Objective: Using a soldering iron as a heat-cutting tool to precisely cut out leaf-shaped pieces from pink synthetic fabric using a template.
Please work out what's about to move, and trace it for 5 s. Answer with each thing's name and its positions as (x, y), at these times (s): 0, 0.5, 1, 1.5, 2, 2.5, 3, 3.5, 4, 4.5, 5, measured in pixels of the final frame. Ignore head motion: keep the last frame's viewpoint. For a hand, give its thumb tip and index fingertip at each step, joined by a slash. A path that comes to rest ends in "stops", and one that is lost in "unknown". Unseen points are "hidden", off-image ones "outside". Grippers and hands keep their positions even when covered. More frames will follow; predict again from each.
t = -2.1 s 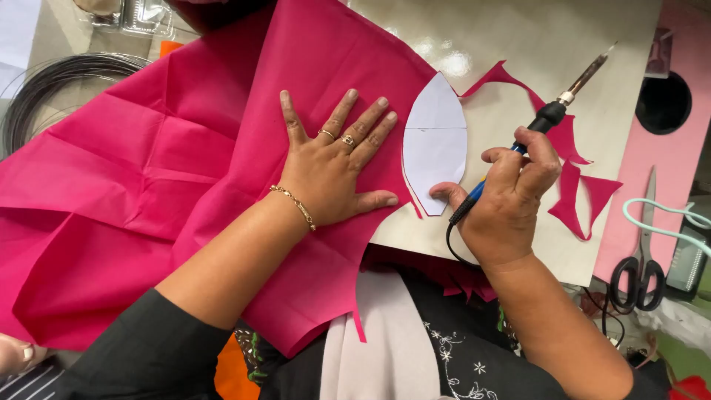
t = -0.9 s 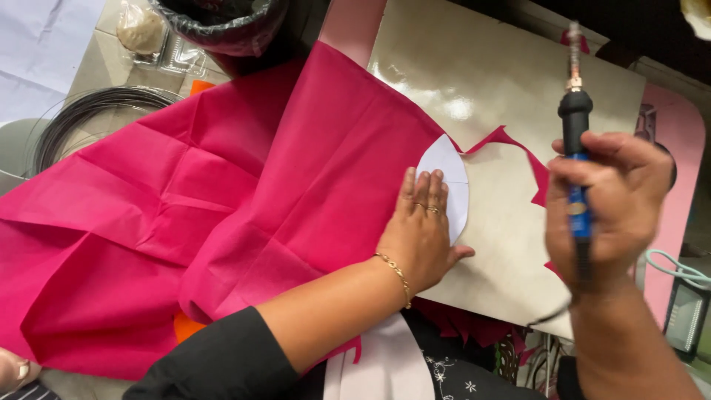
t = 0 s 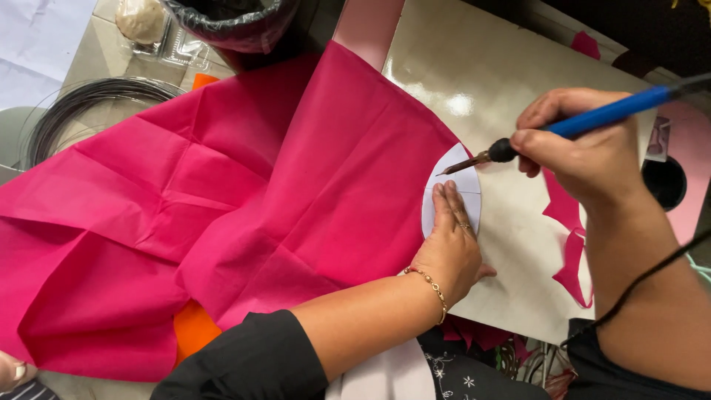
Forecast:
blue and black soldering iron: (544, 136) (516, 132) (506, 133) (504, 131) (505, 125) (507, 120) (512, 114) (519, 109) (524, 106) (528, 105) (534, 103)
left hand: (493, 271)/(463, 204) (495, 275)/(461, 203) (497, 275)/(462, 201) (496, 275)/(462, 198) (498, 276)/(461, 201) (499, 273)/(460, 194) (502, 269)/(463, 196) (506, 267)/(463, 189) (505, 264)/(464, 187) (508, 261)/(466, 180) (511, 258)/(467, 175)
right hand: (512, 137)/(531, 135) (486, 145)/(495, 143) (479, 146)/(484, 146) (478, 147)/(482, 144) (482, 139)/(485, 138) (485, 135)/(488, 130) (491, 129)/(492, 126) (497, 124)/(498, 121) (499, 122)/(500, 120) (505, 118)/(506, 117) (506, 113)/(511, 113)

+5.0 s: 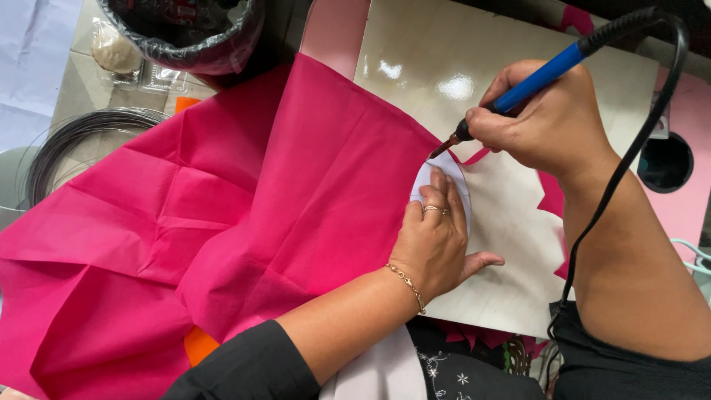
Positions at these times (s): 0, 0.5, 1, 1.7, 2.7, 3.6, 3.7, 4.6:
blue and black soldering iron: (505, 102) (512, 100) (516, 99) (520, 96) (526, 92) (534, 85) (543, 89) (510, 141)
jagged pink fabric scrap strip: (550, 199) (550, 199) (550, 199) (550, 199) (550, 199) (550, 199) (550, 199) (570, 201)
left hand: (504, 259)/(450, 178) (503, 258)/(449, 177) (503, 255)/(446, 182) (504, 255)/(445, 182) (503, 253)/(452, 169) (503, 252)/(453, 169) (503, 250)/(452, 168) (451, 211)/(448, 167)
right hand: (478, 116)/(483, 115) (485, 114)/(490, 114) (487, 112)/(494, 112) (489, 109)/(497, 109) (495, 105)/(504, 104) (509, 96)/(516, 93) (517, 96)/(523, 99) (467, 146)/(498, 129)

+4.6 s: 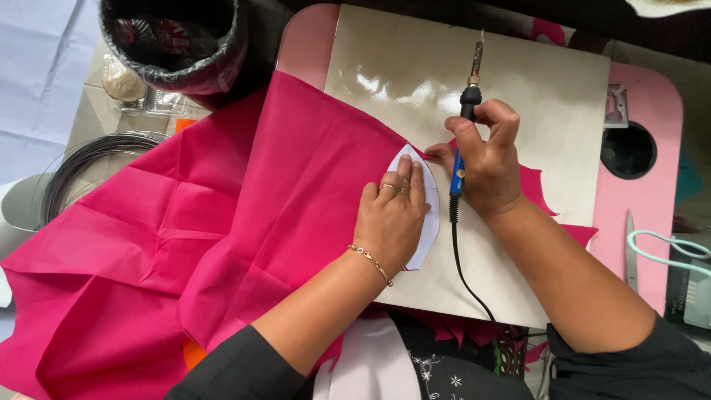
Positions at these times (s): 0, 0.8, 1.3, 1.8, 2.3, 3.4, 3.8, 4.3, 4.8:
blue and black soldering iron: (464, 133) (492, 202) (484, 195) (483, 194) (486, 195) (494, 202) (498, 206) (504, 213) (488, 132)
jagged pink fabric scrap strip: (532, 189) (530, 164) (530, 164) (530, 164) (530, 164) (530, 164) (530, 164) (530, 164) (546, 194)
right hand: (427, 141)/(452, 123) (468, 190)/(478, 183) (465, 188)/(473, 176) (464, 185)/(470, 175) (466, 188)/(474, 178) (474, 196)/(481, 186) (478, 199)/(486, 191) (484, 203)/(496, 198) (437, 138)/(475, 121)

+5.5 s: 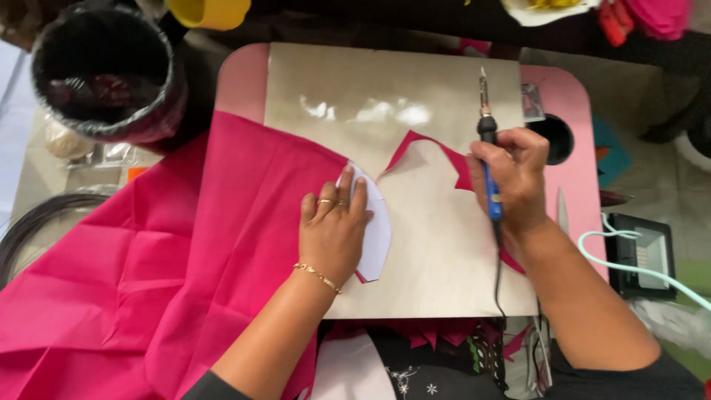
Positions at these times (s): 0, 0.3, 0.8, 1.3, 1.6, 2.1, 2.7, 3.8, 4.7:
blue and black soldering iron: (490, 156) (556, 146) (532, 136) stops
white leaf-shaped paper template: (367, 222) (365, 221) (359, 218) (359, 218) (358, 216) (391, 252) (388, 258) (501, 259) (392, 280)
large pink fabric sheet: (183, 267) (183, 267) (187, 279) (180, 297) (169, 310) (166, 334) (155, 322) (172, 331) (172, 336)
pink leaf-shaped fabric piece: hidden hidden hidden hidden hidden (350, 229) (349, 225) (390, 259) (390, 245)
left hand: (367, 216)/(359, 182) (362, 215)/(355, 180) (311, 256)/(293, 215) (310, 263)/(290, 224) (311, 262)/(292, 222) (313, 265)/(295, 222) (316, 211)/(314, 175) (396, 282)/(383, 228) (344, 208)/(334, 165)
right hand: (470, 157)/(475, 146) (552, 136)/(542, 133) (539, 149)/(524, 127) (392, 285)/(389, 243) (357, 326)/(354, 260) (395, 346)/(396, 286) (353, 270)/(353, 208) (519, 328)/(512, 303) (401, 335)/(411, 328)

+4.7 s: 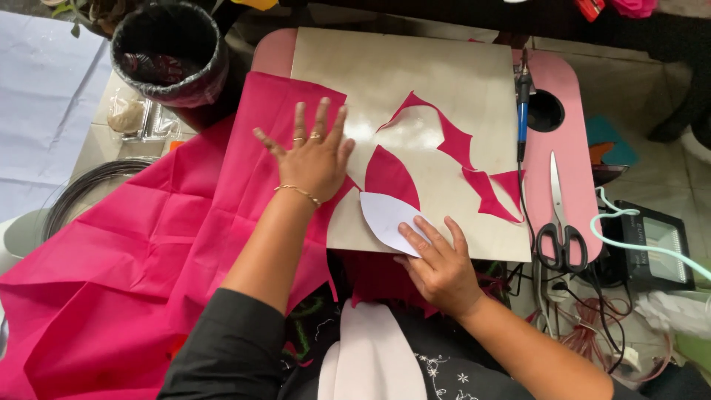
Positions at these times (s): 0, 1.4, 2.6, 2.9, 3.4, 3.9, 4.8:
white leaf-shaped paper template: (393, 222) outside (456, 144) (496, 170) (413, 124) (413, 277) (421, 321)
large pink fabric sheet: (200, 239) (237, 177) (207, 231) (201, 244) (206, 243) (220, 207) (238, 186)
jagged pink fabric scrap strip: (455, 144) (455, 144) (455, 144) (455, 144) (449, 144) (508, 246) hidden
left hand: (352, 141)/(345, 110) (337, 168)/(335, 127) (373, 182)/(357, 149) (362, 185)/(357, 150) (361, 187)/(356, 151) (350, 117)/(336, 85) (366, 138)/(348, 109)
right hand: (397, 257)/(407, 255) outside (476, 181)/(501, 161) (526, 192)/(526, 192) (455, 123)/(452, 121) (453, 290)/(435, 282) (448, 323)/(423, 305)

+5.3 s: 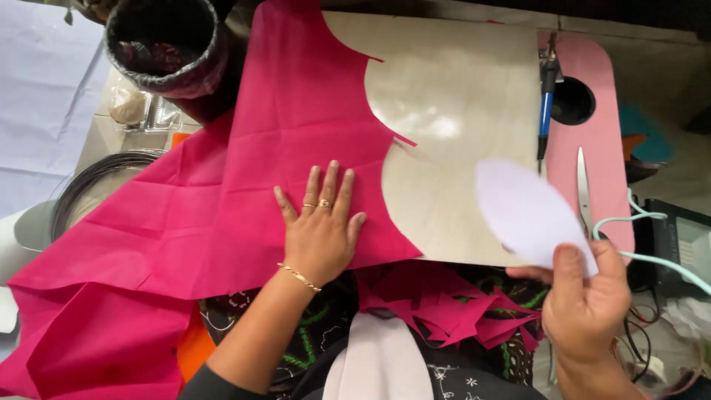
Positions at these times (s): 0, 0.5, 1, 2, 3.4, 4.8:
blue and black soldering iron: (547, 94) (547, 94) (547, 94) (547, 94) (547, 94) (496, 157)
white leaf-shaped paper template: (532, 216) (371, 162) (393, 164) (393, 163) (392, 169) (397, 173)
left hand: (364, 215)/(350, 172) (348, 162)/(327, 123) (402, 185)/(385, 138) (405, 194)/(384, 137) (402, 201)/(382, 142) (407, 209)/(380, 130)
right hand: (572, 247)/(570, 253) (387, 206)/(399, 197) (431, 200)/(435, 186) (436, 195)/(437, 178) (569, 119)/(550, 102) (481, 157)/(490, 151)

